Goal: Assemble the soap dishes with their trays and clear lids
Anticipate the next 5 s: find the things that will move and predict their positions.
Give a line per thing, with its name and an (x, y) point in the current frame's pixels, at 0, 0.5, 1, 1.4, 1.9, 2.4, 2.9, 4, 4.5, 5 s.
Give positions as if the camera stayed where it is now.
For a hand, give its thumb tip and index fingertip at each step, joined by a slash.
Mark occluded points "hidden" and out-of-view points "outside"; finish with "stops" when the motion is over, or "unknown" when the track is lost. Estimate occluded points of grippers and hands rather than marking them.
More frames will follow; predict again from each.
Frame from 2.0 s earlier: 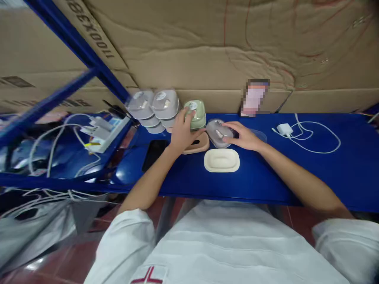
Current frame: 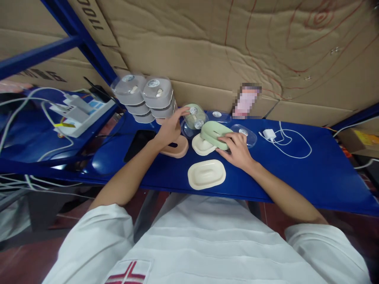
green soap dish: (217, 134) (228, 131) (238, 127) (238, 128) (238, 128) (238, 128) (238, 128) (242, 129) (232, 125) (235, 119)
green soap dish: (195, 114) (196, 121) (197, 106) (218, 142) (221, 128) (213, 128) (215, 127) (197, 120) stops
cream tray: (207, 174) (207, 174) (207, 174) (207, 174) (207, 174) (207, 174) (207, 174) (206, 179) (212, 157) (212, 157)
cream tray: (203, 145) (207, 149) (209, 148) (209, 148) (209, 148) (209, 148) (209, 148) (209, 148) (191, 148) (193, 138)
cream tray: hidden hidden (200, 111) (206, 116) (213, 121) (220, 128) hidden (210, 135) (194, 143) (202, 136)
clear lid: (194, 114) (196, 125) (188, 106) (210, 138) (204, 126) (195, 123) (197, 123) hidden hidden hidden
left hand: (183, 121)/(190, 109) (196, 134)/(197, 118) (188, 115)/(188, 102) (209, 157)/(214, 126) (204, 144)/(204, 111) (201, 132)/(197, 115) (205, 142)/(203, 117) (197, 206)/(209, 179) (204, 180)/(212, 172) (209, 169)/(218, 159)
right hand: (218, 150)/(218, 140) (221, 149)/(215, 141) (220, 146)/(221, 129) (217, 154)/(234, 128) (229, 146)/(224, 131) (222, 146)/(220, 146) (224, 143)/(223, 143) (232, 159)/(232, 142) (227, 155)/(229, 141) (232, 151)/(231, 141)

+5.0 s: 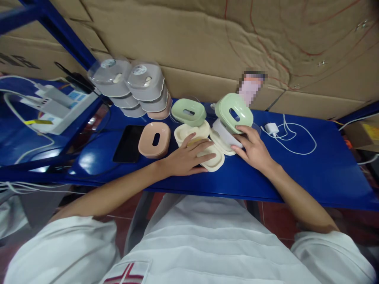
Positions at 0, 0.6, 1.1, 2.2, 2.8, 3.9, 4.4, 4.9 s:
green soap dish: (235, 113) (215, 98) (225, 107) stops
gray soap dish: (226, 135) (216, 122) (224, 124) (227, 123) (221, 118) hidden (218, 121) (218, 121)
peach soap dish: (155, 140) (166, 131) (156, 143) stops
cream tray: (208, 155) (195, 165) stops
cream tray: (187, 135) (178, 142) stops
gray soap dish: (146, 81) (146, 81) (154, 81) (201, 125) (191, 114) stops
cream tray: hidden hidden hidden (196, 138) (196, 148) stops
gray soap dish: (113, 77) (113, 77) (113, 77) (113, 77) (100, 72) (174, 99) (183, 108) (187, 96)
clear lid: (144, 75) (144, 75) (152, 73) (222, 115) (220, 103) hidden hidden hidden
clear lid: (110, 70) (110, 70) (110, 70) (110, 70) (97, 68) (176, 93) (215, 99) hidden
left hand: (206, 168)/(216, 157) (177, 154)/(172, 133) (171, 104)/(152, 75) (198, 139)/(203, 131) (156, 97)/(129, 62) (181, 122)/(163, 84) (188, 126)/(181, 117) (178, 115)/(175, 91)
right hand: (231, 148)/(230, 137) (220, 137)/(217, 123) (229, 141)/(230, 121) (229, 136)/(234, 119) (223, 118)/(226, 100) (191, 117)/(185, 85) (210, 99)/(205, 84) (195, 109)/(190, 105)

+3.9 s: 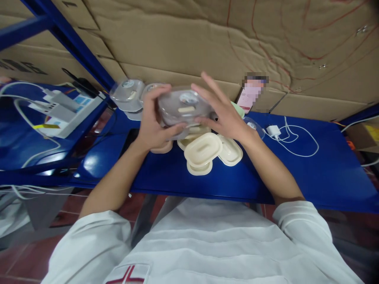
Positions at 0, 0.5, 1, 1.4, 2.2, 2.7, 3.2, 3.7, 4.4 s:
gray soap dish: (184, 108) (189, 114) (194, 103) (196, 102) hidden hidden hidden hidden hidden
gray soap dish: (152, 92) (152, 92) (152, 92) (156, 98) (199, 97) (205, 91) (171, 109) (172, 111) (181, 108)
cream tray: hidden hidden hidden hidden hidden hidden (175, 87) (184, 100) (208, 110)
clear lid: (185, 103) (219, 105) hidden hidden hidden hidden hidden hidden hidden
clear lid: (152, 89) (152, 89) (152, 89) (156, 93) (188, 99) (182, 93) hidden hidden hidden
left hand: (185, 127)/(168, 90) (192, 130)/(185, 121) (182, 120)/(179, 96) (170, 107)/(156, 95) (187, 121)/(185, 107) (183, 115)/(171, 94) (189, 119)/(180, 107) (188, 118)/(181, 108) (180, 110)/(179, 113)
right hand: (195, 122)/(189, 91) (213, 104)/(208, 89) (199, 113)/(193, 110) (208, 108)/(202, 103) (203, 99)/(208, 83) (213, 87)/(212, 77) (193, 113)/(183, 96) (183, 124)/(183, 100) (214, 97)/(208, 78)

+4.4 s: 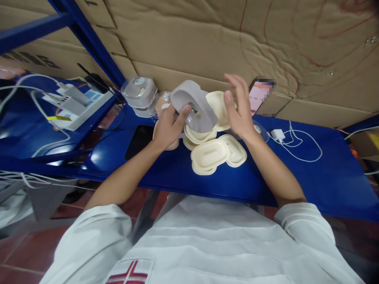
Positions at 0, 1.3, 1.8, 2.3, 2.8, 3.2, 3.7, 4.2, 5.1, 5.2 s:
cream tray: (210, 153) (201, 139) (205, 141) stops
gray soap dish: (194, 106) hidden (235, 145) stops
cream tray: (219, 110) (248, 177) stops
peach soap dish: (163, 103) (163, 103) (163, 103) (163, 103) (163, 103) (170, 99) (172, 100) (185, 92) (178, 78) (171, 79)
cream tray: hidden hidden hidden hidden hidden hidden hidden (184, 94) (205, 83) (208, 88)
clear lid: (164, 100) (168, 100) (167, 99) (158, 88) (185, 98) (197, 95) (201, 95) hidden hidden hidden
left hand: (189, 108)/(187, 111) (180, 112)/(170, 103) (185, 113)/(173, 99) (162, 92)/(159, 84) (185, 113)/(182, 97) (178, 102)/(174, 96) (168, 99)/(165, 100) (170, 98)/(169, 97) (179, 101)/(183, 92) (177, 101)/(178, 95)
right hand: (224, 97)/(219, 79) (204, 124)/(201, 125) (206, 114)/(206, 121) (208, 112)/(205, 117) (177, 115)/(169, 94) (198, 101)/(197, 91) (199, 101)/(194, 92) (193, 81)/(195, 76) (194, 101)/(199, 56) (201, 104)/(202, 63)

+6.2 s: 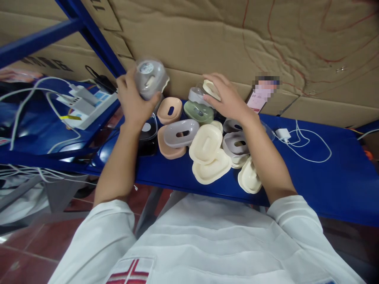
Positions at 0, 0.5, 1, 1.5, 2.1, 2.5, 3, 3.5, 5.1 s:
gray soap dish: (152, 79) (202, 118) (199, 111) (210, 114) stops
cream tray: hidden (203, 120) (207, 127) (213, 130) stops
gray soap dish: (146, 102) (146, 102) (146, 102) (146, 102) (153, 99) (151, 98) (148, 97) (167, 89) hidden
cream tray: hidden hidden hidden hidden hidden hidden hidden (168, 91) (183, 115)
clear lid: (149, 73) (199, 100) (238, 94) (219, 109) (216, 109) (218, 109) (217, 109) hidden hidden
clear lid: hidden (145, 99) (145, 99) (145, 99) (151, 96) (147, 93) (142, 90) (138, 77) (177, 93)
left hand: (164, 97)/(136, 69) (200, 138)/(191, 91) (197, 128)/(195, 116) (170, 97)/(176, 91) (163, 106)/(144, 95) unknown
right hand: (200, 96)/(198, 76) (210, 104)/(204, 91) (240, 93)/(241, 94) (222, 118)/(227, 102) (215, 119)/(213, 106) (214, 115)/(213, 105) (213, 115)/(211, 106) (198, 108)/(188, 79) unknown

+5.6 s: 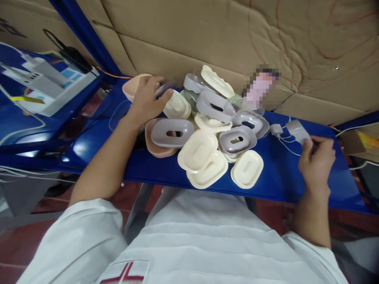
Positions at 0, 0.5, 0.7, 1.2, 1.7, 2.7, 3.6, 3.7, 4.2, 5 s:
cream tray: (209, 172) (209, 172) (209, 172) (213, 166) (213, 159) hidden (215, 160) stops
cream tray: (198, 151) (198, 151) (200, 149) (200, 146) (199, 139) (199, 152) stops
gray soap dish: (237, 140) (237, 140) (237, 140) (237, 140) (253, 145) (237, 166) (246, 181) (245, 181) (247, 175) (256, 175)
cream tray: (247, 169) (247, 169) (247, 169) (250, 163) (251, 167) (251, 167) (243, 181) (243, 181) (242, 175) (249, 175)
peach soap dish: (136, 87) (145, 89) stops
gray soap dish: (299, 132) (290, 146) (287, 150) (288, 151) (288, 151) (288, 151) (288, 151) (288, 151) (283, 148) (294, 152)
left hand: (175, 93)/(165, 79) (191, 156)/(206, 134) (198, 193)/(210, 179) (198, 180)/(205, 170) (185, 167)/(198, 160) (224, 189)/(230, 180) (234, 198)/(234, 192) (232, 193)/(234, 190) (229, 188)/(236, 185) (238, 209)/(247, 203)
right hand: (307, 141)/(308, 131) (290, 156)/(290, 144) (277, 172)/(281, 154) (249, 166)/(247, 155) (262, 160)/(263, 157) (248, 185)/(247, 172) (249, 199)/(248, 188) (249, 198)/(248, 186) (272, 161)/(274, 144) (271, 176)/(275, 177)

